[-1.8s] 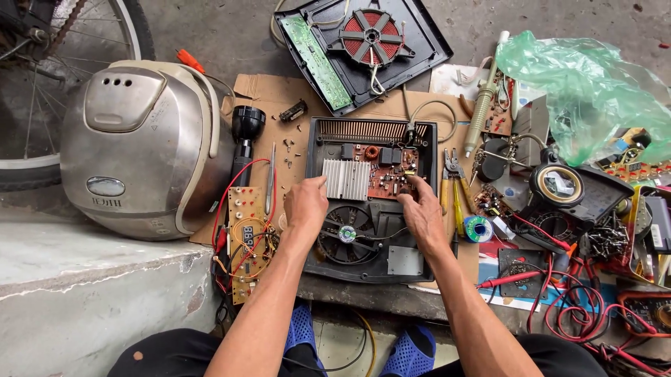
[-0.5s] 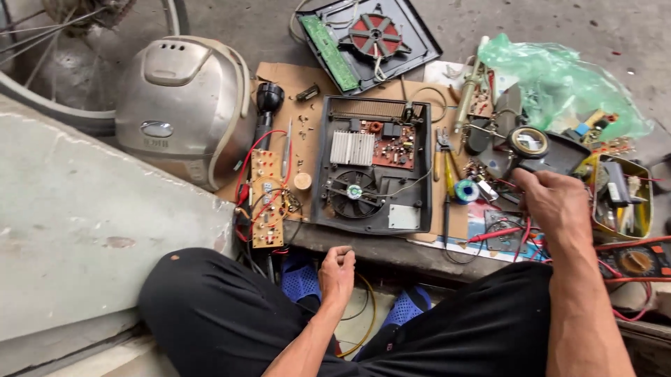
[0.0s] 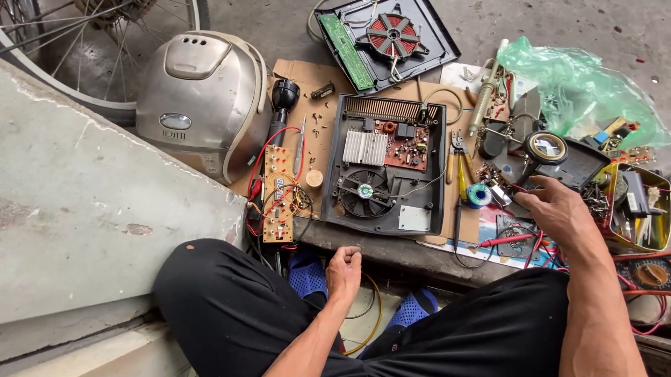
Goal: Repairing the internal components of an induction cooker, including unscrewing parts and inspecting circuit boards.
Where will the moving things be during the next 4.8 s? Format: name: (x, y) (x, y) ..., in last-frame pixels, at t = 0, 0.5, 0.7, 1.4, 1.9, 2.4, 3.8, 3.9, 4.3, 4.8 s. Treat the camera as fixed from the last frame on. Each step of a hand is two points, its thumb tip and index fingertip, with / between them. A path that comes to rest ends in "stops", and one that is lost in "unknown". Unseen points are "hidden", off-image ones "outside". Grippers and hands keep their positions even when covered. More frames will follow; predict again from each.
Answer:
small circuit board, brown top and green underside: (495, 185) (495, 185) (495, 185) (495, 185) (495, 185) (495, 185) (498, 167) (503, 161) (521, 177) (510, 186)
left hand: (356, 256)/(357, 253) (362, 251)/(363, 247) (363, 251)/(365, 248) (337, 138)/(341, 110) (445, 156)/(455, 133) (414, 154)/(420, 134) (395, 165)/(399, 149) (395, 166)/(400, 150) (392, 166)/(396, 151) (385, 172)/(388, 157)
right hand: (520, 197)/(532, 181) (565, 177)/(561, 167) (593, 171)/(583, 164) (571, 184)/(570, 174) (499, 207)/(508, 195) (479, 196)/(481, 179) (498, 183)/(500, 175) (503, 180)/(506, 170) (543, 199)/(531, 195) (533, 208)/(520, 200)

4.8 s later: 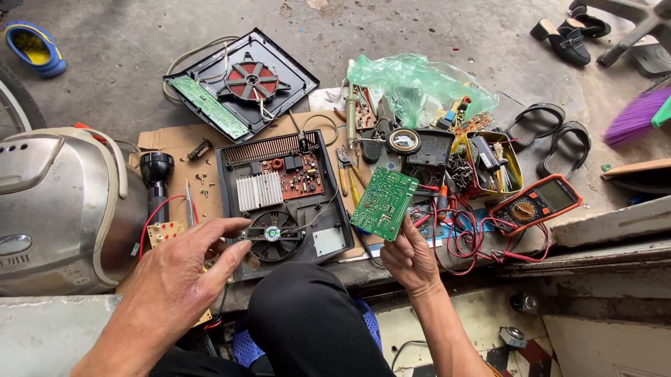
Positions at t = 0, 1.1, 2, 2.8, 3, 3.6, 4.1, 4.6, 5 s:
small circuit board, brown top and green underside: (384, 203) (444, 134) (407, 151) (398, 173) (390, 167) (379, 159) (367, 166) (341, 166) (321, 226)
thin cooling fan wire: (319, 214) (319, 214) (319, 214) (319, 212) (325, 216) (294, 219) (283, 220) (261, 186) (263, 192)
left hand: (241, 252)/(244, 230) (280, 294)/(277, 274) (305, 256)/(302, 235) (310, 228)/(305, 220) (310, 228)/(309, 225) (291, 213)/(288, 210) (281, 212)/(278, 213) (285, 201)/(281, 204) (313, 239)/(319, 227)
right hand: (409, 216)/(395, 214) (471, 150)/(468, 159) (420, 151)/(421, 160) (403, 167)/(406, 174) (398, 161)/(401, 168) (383, 154)/(387, 162) (372, 159)/(375, 164) (341, 188)/(349, 188) (323, 258)/(333, 253)

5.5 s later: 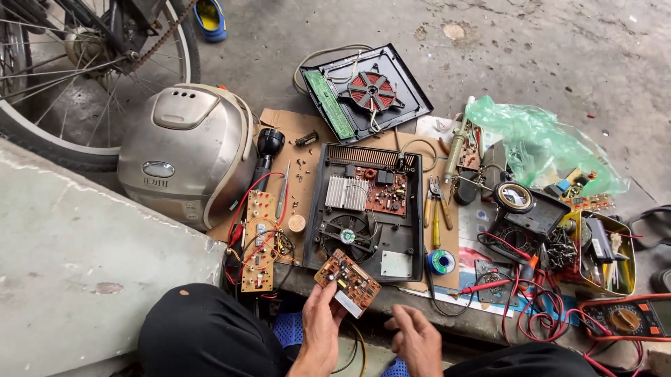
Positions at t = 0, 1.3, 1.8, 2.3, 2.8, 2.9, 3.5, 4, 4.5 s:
small circuit board, brown top and green underside: (347, 283) (307, 274) (293, 281) (303, 291) (320, 293) (322, 293) (336, 293) (342, 296) (343, 297)
left hand: (331, 286)/(341, 279) (296, 288)/(296, 282) (286, 298)/(284, 289) (288, 302)/(291, 296) (299, 297)/(304, 287) (301, 295)/(309, 286) (314, 293)/(328, 287) (327, 291)/(334, 285) (345, 295)/(337, 279)
right hand: (398, 311)/(394, 311) (350, 323)/(365, 293) (350, 331)/(363, 294) (350, 333)/(363, 295) (350, 334)/(363, 294) (350, 334)/(363, 294) (350, 334)/(357, 309) (348, 332)/(354, 303) (348, 332)/(355, 300)

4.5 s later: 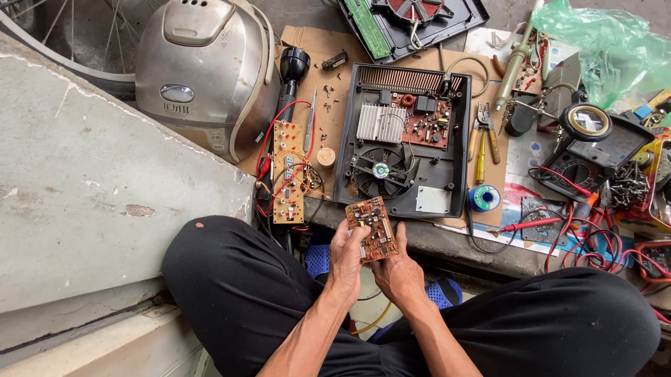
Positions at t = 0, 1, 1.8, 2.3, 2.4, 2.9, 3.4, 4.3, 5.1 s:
small circuit board, brown top and green underside: (371, 229) (379, 221) (379, 218) (375, 219) (375, 220) (382, 223) (386, 224) (388, 230) (387, 231)
left hand: (374, 226)/(366, 211) (367, 218)/(363, 199) (386, 221)/(373, 208) (388, 223)/(369, 208) (388, 224)/(369, 208) (396, 232)/(371, 209) (386, 221)/(378, 204) (388, 230)/(378, 206) (387, 230)/(379, 206)
right hand: (374, 263)/(381, 234) (410, 235)/(414, 222) (409, 229)/(407, 222) (401, 232)/(400, 229) (400, 233)/(400, 230) (398, 230)/(397, 227) (399, 230)/(396, 229) (409, 221)/(401, 226) (408, 222)/(400, 224)

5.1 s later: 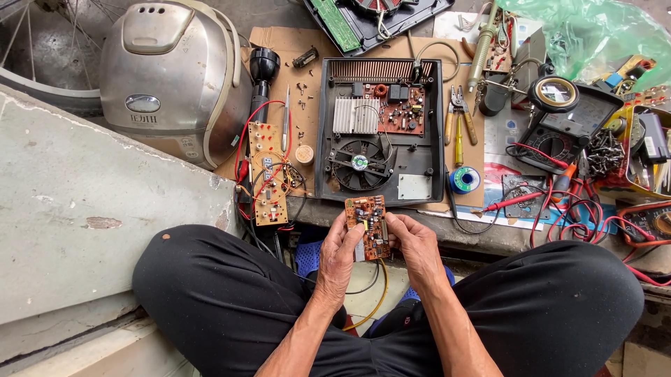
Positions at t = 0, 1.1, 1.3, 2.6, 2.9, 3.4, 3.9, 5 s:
left hand: (365, 226)/(357, 203) (355, 226)/(355, 211) (362, 228)/(357, 213) (342, 223)/(351, 217) (342, 221)/(350, 220) (333, 221)/(342, 209) (336, 220)/(345, 206) (342, 219)/(345, 204)
right hand: (388, 216)/(381, 220) (374, 246)/(398, 206) (363, 255)/(395, 213) (373, 258)/(390, 211) (372, 258)/(388, 211) (369, 256)/(388, 214) (369, 254)/(388, 214) (374, 244)/(388, 224)

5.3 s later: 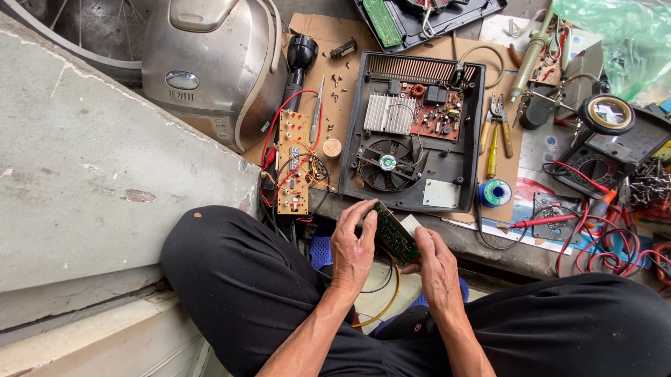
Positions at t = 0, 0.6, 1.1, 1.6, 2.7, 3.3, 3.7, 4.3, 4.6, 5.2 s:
small circuit board, brown top and green underside: (396, 232) (409, 243) (415, 244) stops
left hand: (375, 216)/(375, 204) (384, 221)/(388, 215) (391, 221)/(396, 216) (392, 221)/(399, 218) (388, 218)/(393, 218) (388, 218)/(390, 220) stops
right hand: (421, 232)/(407, 234) (452, 223)/(422, 228) (459, 218)/(430, 224) (459, 217)/(430, 224) (452, 217)/(425, 225) (456, 217)/(426, 224) stops

